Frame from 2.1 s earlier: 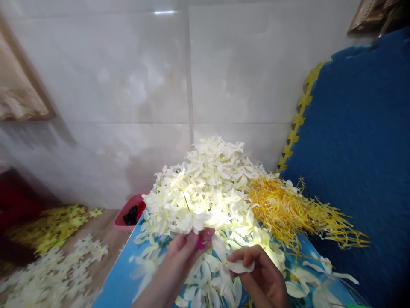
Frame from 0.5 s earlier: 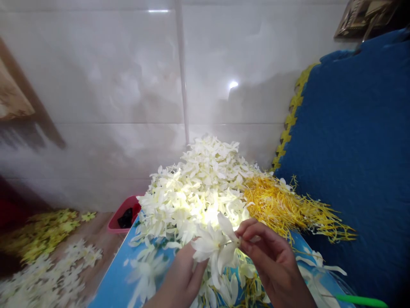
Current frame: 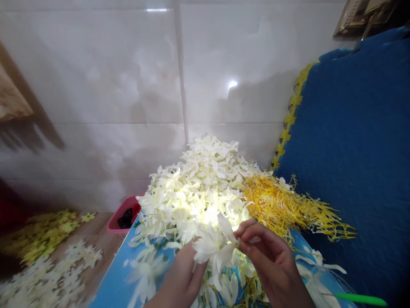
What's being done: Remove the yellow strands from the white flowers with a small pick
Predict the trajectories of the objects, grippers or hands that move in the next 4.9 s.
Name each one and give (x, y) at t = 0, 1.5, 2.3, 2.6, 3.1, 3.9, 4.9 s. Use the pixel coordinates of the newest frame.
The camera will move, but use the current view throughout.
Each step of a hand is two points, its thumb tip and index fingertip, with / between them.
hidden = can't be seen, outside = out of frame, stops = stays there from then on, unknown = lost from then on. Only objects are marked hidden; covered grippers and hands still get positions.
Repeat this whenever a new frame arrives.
layered white flower: (210, 247) (207, 256) (207, 255) (206, 256) (205, 253) (205, 253) (207, 256)
left hand: (207, 256)/(215, 254) (207, 261)/(217, 258) (205, 259)/(209, 271) (203, 260)/(207, 265) (201, 260)/(204, 265) (201, 260)/(208, 260) (205, 261)/(211, 263)
right hand: (240, 242)/(244, 247) (225, 251)/(219, 250) (239, 249)/(232, 239) (235, 255)/(230, 243) (230, 257)/(228, 246) (230, 255)/(227, 246) (221, 251)/(217, 250)

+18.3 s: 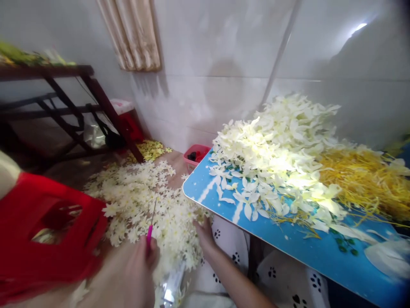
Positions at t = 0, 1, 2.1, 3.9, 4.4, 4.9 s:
pink-handled pick: (150, 233) (212, 218) (250, 228) hidden hidden (254, 237)
small sprig of yellow strands: hidden hidden (299, 217) (301, 233) (296, 238) (258, 230)
left hand: (150, 234)/(151, 248) (207, 216)/(206, 231) (249, 224)/(243, 242) unknown
right hand: (194, 216)/(195, 212) (280, 254)/(272, 260) (294, 221)/(287, 218) (306, 233)/(301, 224) (297, 233)/(289, 229) (316, 242)/(302, 243)

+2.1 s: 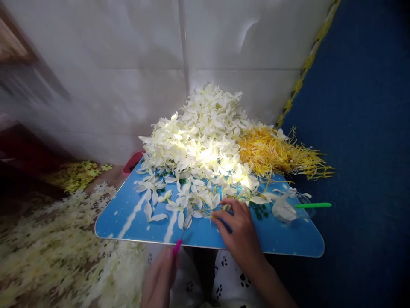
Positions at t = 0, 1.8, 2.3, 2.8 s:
pink-handled pick: (177, 246) hidden hidden (181, 258)
small sprig of yellow strands: (221, 210) (216, 233) (210, 243) (184, 246)
right hand: (218, 216)/(212, 216) (219, 232)/(217, 222) (210, 238)/(206, 234) (228, 236)/(222, 240)

